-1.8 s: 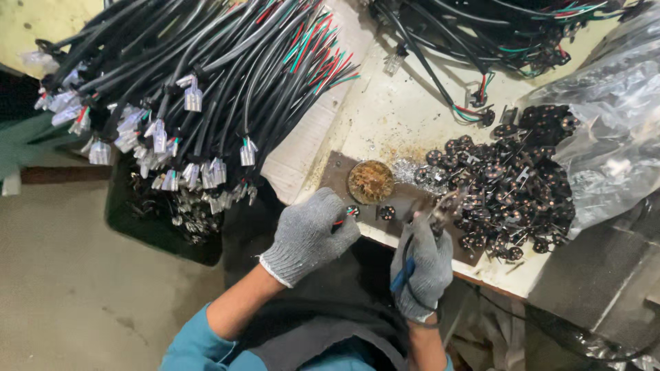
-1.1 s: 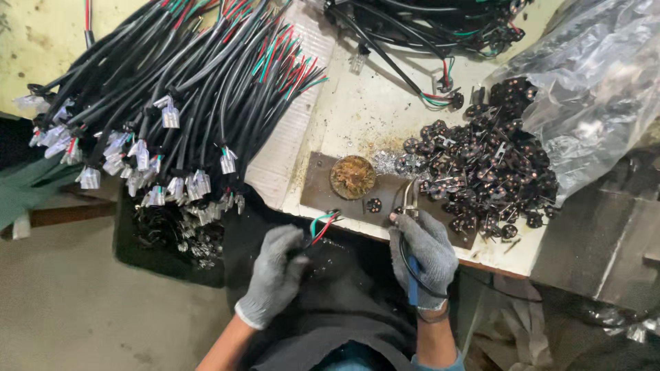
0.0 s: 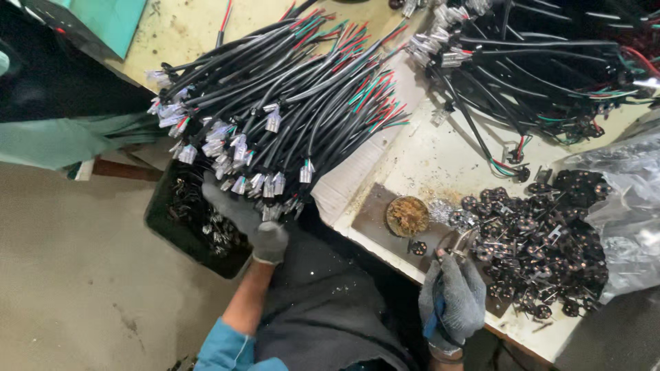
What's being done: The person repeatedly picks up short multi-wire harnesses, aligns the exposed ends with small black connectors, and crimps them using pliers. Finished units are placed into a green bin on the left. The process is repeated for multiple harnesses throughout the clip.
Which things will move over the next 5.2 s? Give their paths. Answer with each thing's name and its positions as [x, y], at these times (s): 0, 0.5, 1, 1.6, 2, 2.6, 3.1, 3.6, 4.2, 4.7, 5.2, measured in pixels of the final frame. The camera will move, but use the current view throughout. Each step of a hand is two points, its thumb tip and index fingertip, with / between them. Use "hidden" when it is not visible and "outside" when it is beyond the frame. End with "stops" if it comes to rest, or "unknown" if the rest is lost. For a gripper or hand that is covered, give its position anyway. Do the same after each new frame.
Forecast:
blue-handled soldering iron: [440, 291] [440, 287] [440, 285] [436, 287] [439, 284] [456, 294] [454, 298] [547, 343] [450, 310] stops
bundle of black wire harnesses: [278, 113] [282, 109] [300, 105] [312, 124] [313, 127] [299, 117] [298, 147] stops
black harness with coloured wires: hidden hidden hidden hidden hidden hidden [366, 115] [371, 295] [397, 292] [389, 277] [395, 310]
left hand: [264, 196]/[208, 163] [150, 106]/[135, 53] unknown
right hand: [437, 261]/[445, 254] [442, 257]/[446, 252] [442, 258]/[447, 250] [440, 258]/[446, 251] [439, 257]/[446, 249] [451, 273]/[467, 261] [437, 291]/[456, 279] [424, 299]/[446, 290] [415, 304]/[452, 284] [400, 300]/[439, 285] [410, 309]/[450, 287]

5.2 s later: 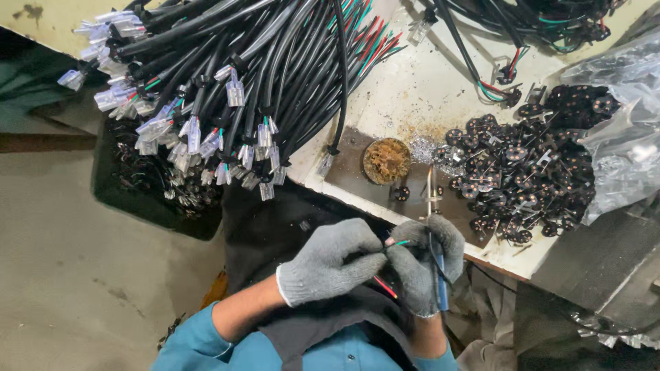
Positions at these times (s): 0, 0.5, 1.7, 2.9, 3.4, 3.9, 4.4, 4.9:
blue-handled soldering iron: [435, 245] [444, 240] [437, 270] [429, 266] [430, 262] [429, 264] [432, 264] [434, 262]
black harness with coloured wires: [377, 254] [372, 248] [369, 215] stops
small round black connector: [401, 193] [401, 193] [401, 193] [401, 193] [401, 193] [401, 193] [382, 198] [383, 200]
left hand: [381, 260]/[378, 252] [378, 249]/[376, 242] [375, 218]/[369, 205] [378, 216]/[373, 206] [379, 216]/[372, 208] [383, 216]/[371, 210] [387, 218]/[369, 213] [387, 222]/[366, 216]
right hand: [392, 248]/[431, 222] [398, 241]/[440, 216] [419, 253]/[426, 245] [418, 256]/[420, 238] [421, 253]/[421, 234] [419, 253]/[422, 236] [422, 258]/[423, 239] [419, 255]/[426, 242]

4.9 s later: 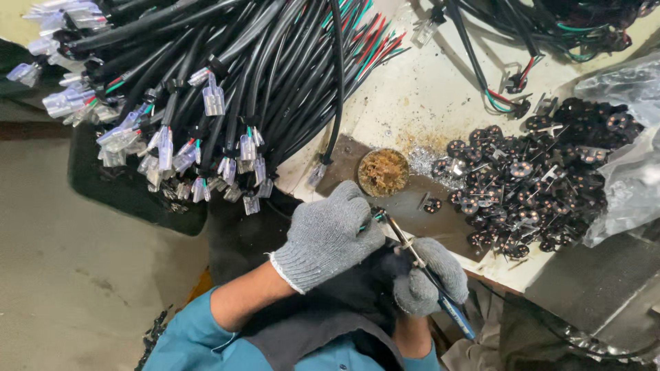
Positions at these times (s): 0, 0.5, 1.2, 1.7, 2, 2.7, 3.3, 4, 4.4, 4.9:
blue-handled soldering iron: [427, 271] [421, 279] [420, 274] [450, 260] [439, 260] [440, 259] [367, 274] [431, 268] [437, 261] [426, 266]
black harness with coloured wires: [363, 227] [362, 231] [363, 224] [364, 216] [366, 217] [339, 210] [343, 197] [338, 207] [354, 222] [366, 246]
small round black connector: [378, 214] [375, 217] [376, 212] [380, 208] [381, 206] [356, 196] [360, 187] [354, 195] [369, 202] [388, 235]
left hand: [381, 231]/[359, 224] [382, 234]/[359, 228] [384, 223]/[361, 223] [382, 222]/[361, 219] [382, 221]/[362, 218] [357, 209]/[337, 206] [360, 199]/[341, 196] [355, 203]/[338, 202] [358, 247]/[362, 222] [375, 264]/[372, 248]
right hand: [412, 264]/[420, 248] [407, 275]/[413, 255] [411, 264]/[407, 249] [468, 270]/[498, 247] [440, 219]/[449, 212] [424, 223]/[435, 213] [359, 266]/[350, 254] [413, 239]/[421, 232] [418, 256]/[423, 252] [384, 259]/[416, 244]

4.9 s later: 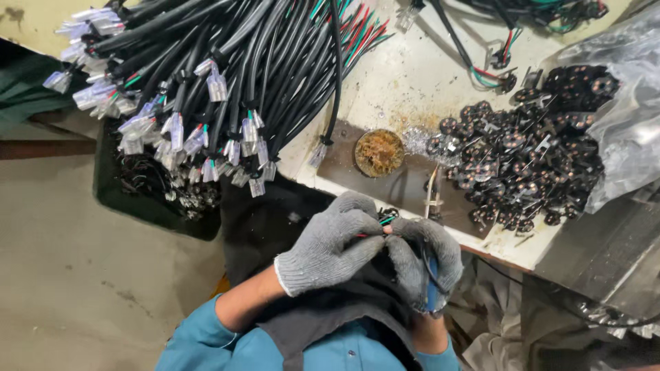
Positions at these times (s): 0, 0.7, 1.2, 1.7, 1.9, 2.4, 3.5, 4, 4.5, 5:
blue-handled soldering iron: [430, 247] [437, 248] [478, 239] [438, 239] [434, 243] [392, 240] [444, 260] [409, 267] [435, 251] [423, 265]
black harness with coloured wires: [369, 231] [371, 238] [370, 228] [350, 180] [350, 183] [361, 208] [361, 203] [363, 206] [362, 202] [364, 207]
small round black connector: [389, 215] [389, 223] [377, 217] hidden hidden hidden [370, 199] stops
left hand: [378, 245]/[375, 230] [378, 249]/[374, 239] [371, 242]/[366, 230] [360, 180]/[348, 183] [365, 188]/[352, 189] [356, 210]/[357, 208] [367, 211]/[354, 207] [373, 218]/[355, 211] [370, 210]/[356, 205] [371, 216]/[356, 212]
right hand: [389, 245]/[419, 226] [396, 245]/[440, 222] [444, 232]/[467, 216] [419, 214]/[441, 209] [415, 220]/[427, 214] [360, 218]/[378, 209] [429, 244]/[431, 225] [405, 250]/[404, 241] [409, 238]/[409, 232] [407, 244]/[411, 238]

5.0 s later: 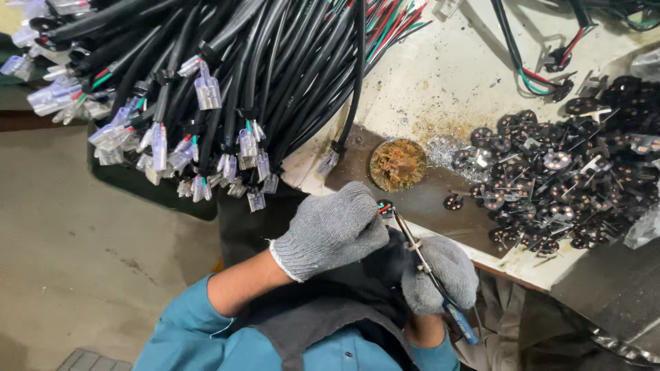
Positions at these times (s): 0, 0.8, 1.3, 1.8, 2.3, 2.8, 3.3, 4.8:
blue-handled soldering iron: [433, 276] [447, 261] [450, 255] [482, 255] [411, 237] [432, 243] [477, 242] [445, 223]
black harness with coloured wires: [375, 213] [372, 210] [373, 209] [378, 202] [358, 199] [352, 196] [351, 201] [326, 264]
small round black connector: [385, 208] [385, 202] [386, 200] [389, 197] [372, 190] [368, 188] [369, 190] [364, 224]
small round black connector: hidden hidden hidden hidden hidden hidden [459, 208] [444, 199]
left hand: [382, 224]/[366, 220] [384, 219]/[365, 213] [385, 215]/[368, 208] [388, 213]/[375, 200] [375, 202]/[361, 197] [367, 199]/[353, 195] [368, 202]/[352, 198] [310, 265]/[326, 250]
right hand: [418, 253]/[422, 245] [430, 241]/[422, 229] [440, 241]/[432, 227] [467, 228]/[457, 210] [413, 202]/[427, 190] [429, 212]/[436, 204] [456, 211]/[470, 208] [423, 203]/[433, 193]

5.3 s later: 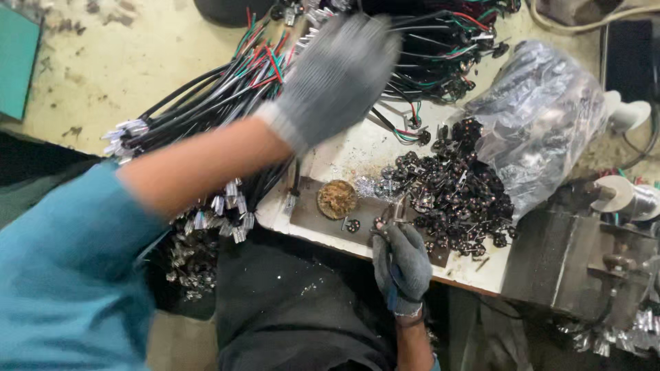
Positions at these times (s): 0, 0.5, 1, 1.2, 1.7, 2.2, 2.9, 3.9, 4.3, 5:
blue-handled soldering iron: [395, 258] [436, 272] [452, 278] [386, 283] [401, 273] [405, 277] [395, 279] [406, 272] [380, 269] [412, 301]
black harness with coloured wires: [295, 177] [298, 148] [336, 283] [330, 280] [346, 274] [338, 290] [344, 290] [336, 278] [325, 230] [337, 258]
right hand: [379, 233]/[385, 223] [401, 245]/[404, 245] [398, 257]/[407, 242] [370, 282]/[396, 256] [364, 275]/[393, 247] [369, 281]/[396, 254] [365, 287]/[393, 257] [380, 262]/[404, 245] [367, 252]/[374, 242] [397, 297]/[400, 279]

